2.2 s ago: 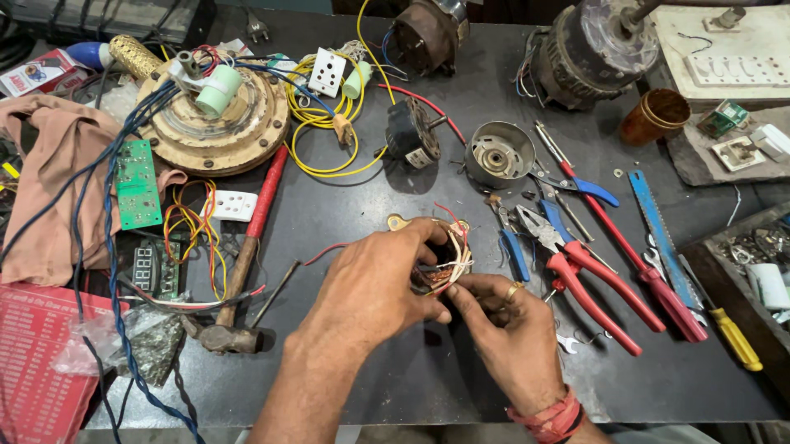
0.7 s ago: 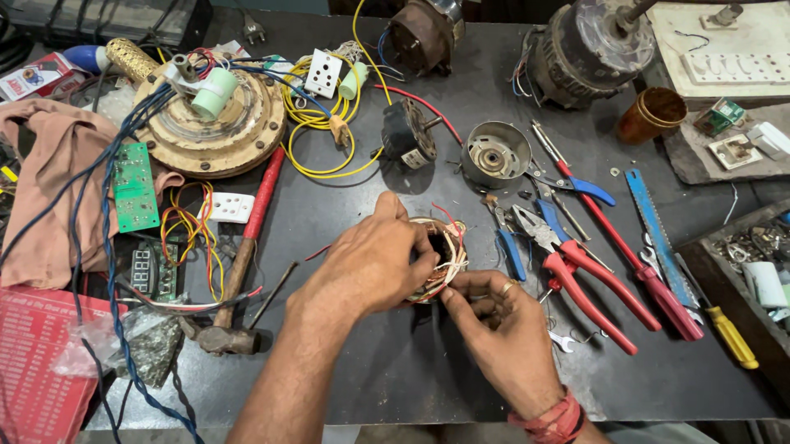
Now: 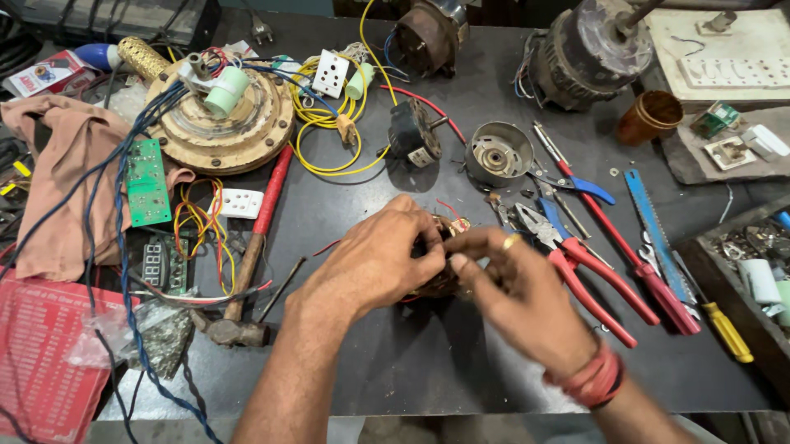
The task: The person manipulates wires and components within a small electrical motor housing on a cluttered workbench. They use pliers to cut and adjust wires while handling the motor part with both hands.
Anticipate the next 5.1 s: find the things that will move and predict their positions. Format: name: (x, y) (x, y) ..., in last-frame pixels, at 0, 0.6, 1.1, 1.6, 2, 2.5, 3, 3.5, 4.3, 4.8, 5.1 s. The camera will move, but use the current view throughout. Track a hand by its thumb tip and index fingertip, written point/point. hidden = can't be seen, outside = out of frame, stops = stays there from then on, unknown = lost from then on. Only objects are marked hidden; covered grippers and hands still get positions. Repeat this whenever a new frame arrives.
left hand: (439, 255)/(429, 248) (442, 256)/(426, 247) (450, 250)/(429, 245) (450, 249)/(438, 245) (450, 253)/(437, 247) (451, 258)/(452, 253) (446, 256)/(452, 256) (447, 258)/(452, 255) (448, 251)/(451, 249) (451, 246)/(453, 248) (454, 241)/(455, 246)
right hand: (456, 265)/(451, 247) (468, 265)/(459, 249) (467, 258)/(457, 238) (470, 242)/(463, 229) (469, 240)/(463, 227) (464, 239)/(456, 224) (443, 301)/(439, 283) (497, 294)/(490, 290) (458, 279)/(460, 264) (455, 280)/(454, 258) (456, 275)/(454, 257)

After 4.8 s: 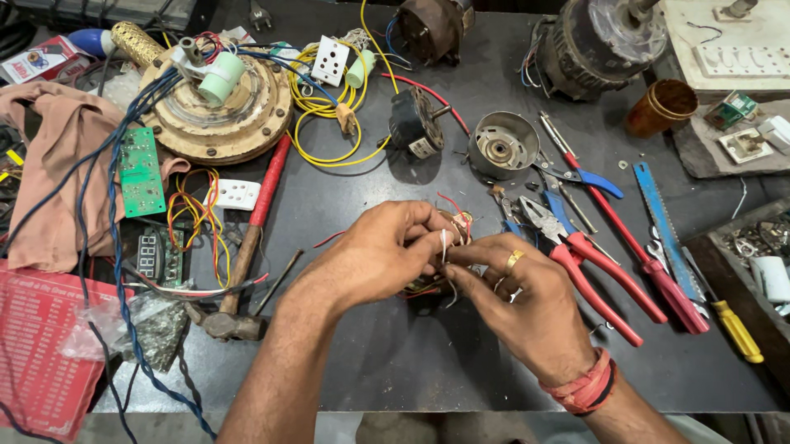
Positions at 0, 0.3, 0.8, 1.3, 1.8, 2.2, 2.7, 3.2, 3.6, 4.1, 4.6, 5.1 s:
small motor stator housing with copper windings and wires: (438, 253) (435, 254) (437, 246) (436, 251) (439, 249) (439, 251) (446, 241) (461, 226) (457, 226) (458, 227) (451, 225) (447, 222)
left hand: (451, 243)/(452, 244) (454, 238)/(454, 242) (444, 229)/(440, 227) (446, 234)/(444, 232) (447, 242)/(438, 231) (445, 244)/(439, 237) (449, 235)/(445, 229) (463, 219)/(461, 212) (463, 221)/(463, 214) (466, 214)/(461, 212) (456, 183)/(456, 220) (405, 181)/(392, 142)
right hand: (454, 277)/(453, 254) (455, 272)/(453, 253) (459, 244)/(458, 234) (462, 250)/(456, 239) (459, 236)/(456, 227) (459, 233)/(455, 225) (465, 236)/(466, 217) (500, 211)/(497, 191) (480, 218)/(477, 208) stops

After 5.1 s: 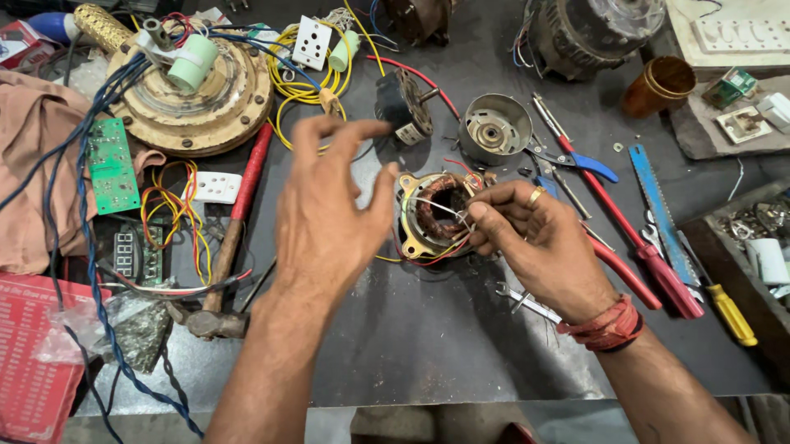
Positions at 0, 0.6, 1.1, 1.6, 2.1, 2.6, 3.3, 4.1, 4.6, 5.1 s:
left hand: (392, 175)/(377, 133) (454, 230)/(453, 219) (461, 231)/(468, 207) (456, 230)/(463, 214) (456, 223)/(458, 217) (447, 222)/(455, 216) (453, 219)/(454, 215) stops
right hand: (477, 214)/(472, 206) (481, 211)/(476, 205) (483, 209)/(477, 204) (485, 209)/(475, 195) (473, 240)/(489, 197) (479, 236)/(492, 205) (476, 242)/(476, 220) (475, 241)/(477, 234) (488, 238)/(489, 234) (482, 248)/(488, 232)

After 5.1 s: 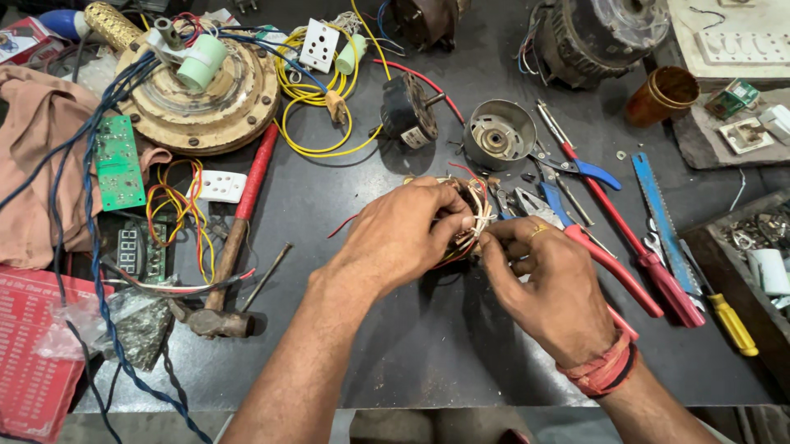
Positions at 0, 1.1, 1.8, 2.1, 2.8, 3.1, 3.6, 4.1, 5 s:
left hand: (462, 221)/(458, 215) (459, 211)/(441, 210) (459, 189)/(450, 210) (461, 192)/(452, 209) (443, 276)/(441, 227) (434, 267)/(439, 232) (425, 270)/(416, 254) (421, 284)/(417, 260) (446, 232)/(455, 206)
right hand: (485, 249)/(491, 234) (480, 253)/(483, 239) (469, 255)/(474, 248) (474, 254)/(477, 248) (480, 253)/(479, 249) (478, 254)/(478, 251) stops

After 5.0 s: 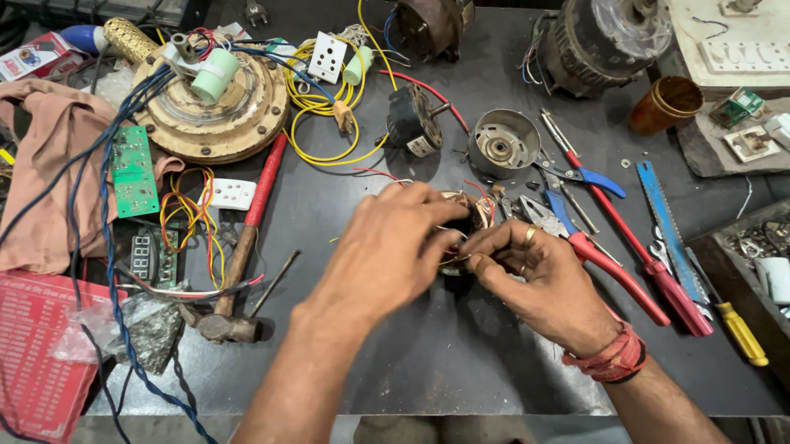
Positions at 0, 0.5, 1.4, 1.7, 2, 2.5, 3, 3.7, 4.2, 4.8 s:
left hand: (452, 237)/(461, 212) (461, 231)/(461, 224) (460, 228)/(457, 217) (464, 226)/(440, 217) (461, 223)/(444, 210) (465, 220)/(450, 240) (463, 243)/(459, 245) (461, 236)/(454, 242) (464, 237)/(451, 242) (455, 239)/(446, 238)
right hand: (481, 265)/(480, 260) (479, 275)/(479, 265) (485, 272)/(485, 261) (480, 286)/(481, 277) (480, 289)/(479, 276) (481, 271)/(478, 257) (477, 249)/(473, 235) (473, 254)/(480, 218) (474, 252)/(469, 239) (476, 254)/(474, 238)

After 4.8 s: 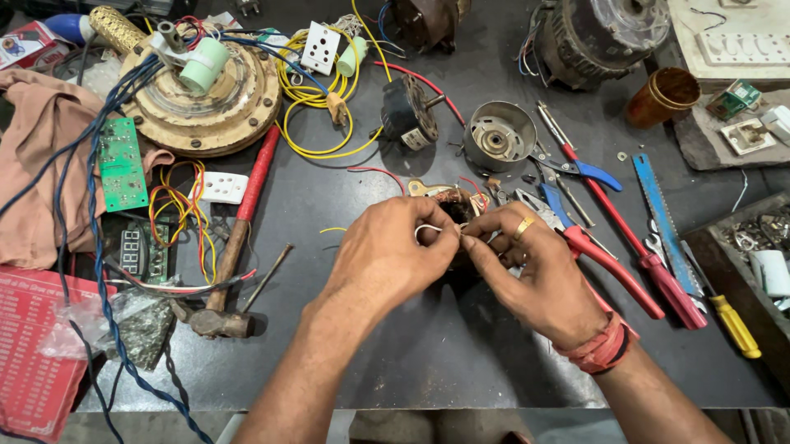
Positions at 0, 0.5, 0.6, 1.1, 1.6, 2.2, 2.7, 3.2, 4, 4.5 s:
left hand: (451, 235)/(442, 234) (457, 244)/(447, 239) (458, 247)/(447, 242) (459, 247)/(447, 239) (455, 241)/(446, 251) (454, 234)/(425, 236) (461, 231)/(446, 219) (458, 222)/(452, 207) (459, 218)/(448, 229) (460, 230)/(450, 230)
right hand: (473, 250)/(470, 234) (471, 242)/(472, 235) (470, 241)/(471, 236) (466, 229)/(462, 225) (461, 263)/(468, 242) (469, 268)/(474, 255) (478, 269)/(468, 256) (476, 266)/(467, 256) (466, 279)/(458, 261) (480, 250)/(476, 232)

